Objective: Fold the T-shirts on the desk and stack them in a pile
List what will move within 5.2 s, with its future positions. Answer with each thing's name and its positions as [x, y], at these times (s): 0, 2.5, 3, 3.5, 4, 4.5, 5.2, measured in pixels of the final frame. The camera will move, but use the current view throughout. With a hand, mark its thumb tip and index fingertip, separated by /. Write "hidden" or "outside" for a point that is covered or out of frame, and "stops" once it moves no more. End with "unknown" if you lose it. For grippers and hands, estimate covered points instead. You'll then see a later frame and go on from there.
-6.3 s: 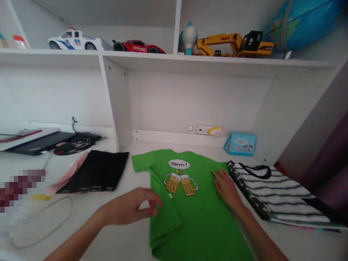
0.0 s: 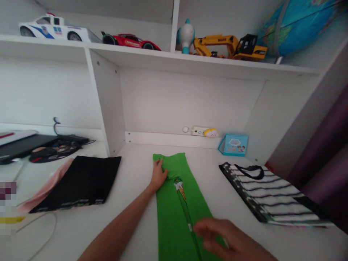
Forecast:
green T-shirt with beer mug print: [181, 207] [183, 201] [181, 209] [179, 221] [174, 194] [174, 196] [185, 213]
left hand: [165, 170]/[163, 159] [184, 235]/[189, 201] unknown

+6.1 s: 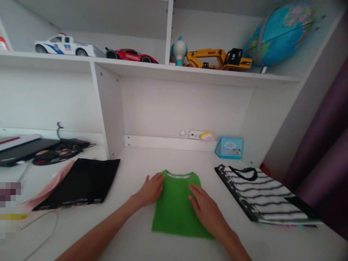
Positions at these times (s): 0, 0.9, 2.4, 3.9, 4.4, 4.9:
green T-shirt with beer mug print: [178, 204] [184, 204] [264, 192] stops
black T-shirt with white lettering: [84, 183] [84, 183] [84, 183] hidden [188, 188] [169, 185]
left hand: [163, 187]/[166, 178] [167, 201]/[164, 187] [147, 175]/[147, 170] [201, 214]/[192, 178] [176, 183]/[183, 178] [175, 164]/[174, 168]
right hand: [189, 199]/[187, 189] [201, 197]/[201, 196] [249, 190]/[246, 183] unknown

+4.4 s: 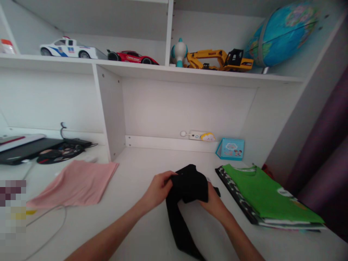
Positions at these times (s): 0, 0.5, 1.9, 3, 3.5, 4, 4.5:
black T-shirt with white lettering: [188, 188] [169, 186] [173, 141] [174, 199] [165, 200] [179, 166] hidden
left hand: [175, 183]/[182, 178] [174, 164]/[174, 168] [136, 132]/[143, 126] [171, 209]/[181, 183] [178, 172]/[184, 171] [171, 128]/[178, 126] unknown

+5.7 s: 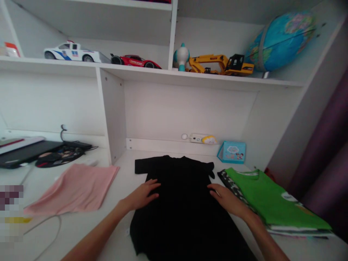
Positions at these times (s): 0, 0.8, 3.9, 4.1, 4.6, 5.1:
black T-shirt with white lettering: [182, 207] [174, 203] [184, 203] [186, 207] [181, 208] [176, 209]
left hand: [158, 195]/[161, 186] [152, 193]/[153, 181] [168, 174]/[167, 166] [168, 180]/[170, 173] [168, 181]/[168, 171] [159, 170]/[158, 162]
right hand: [210, 193]/[206, 187] [190, 173]/[191, 168] unknown

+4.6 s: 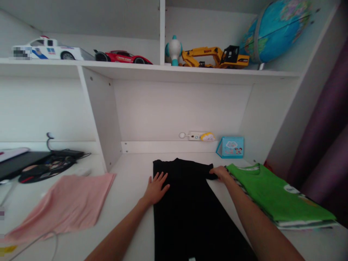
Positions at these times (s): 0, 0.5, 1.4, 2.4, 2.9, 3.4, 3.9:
black T-shirt with white lettering: [185, 213] [180, 215] [184, 223] [179, 212] [179, 200] [176, 202] [174, 200]
left hand: [169, 185]/[168, 174] [158, 174]/[156, 166] [160, 176]/[161, 170] [169, 186]/[170, 176] [167, 187]/[169, 184] [170, 188]/[171, 178] [170, 188]/[170, 179]

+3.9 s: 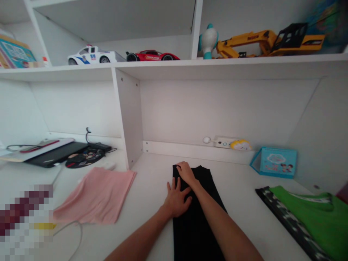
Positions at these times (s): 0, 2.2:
black T-shirt with white lettering: [196, 214] outside
left hand: [192, 199]/[192, 189] outside

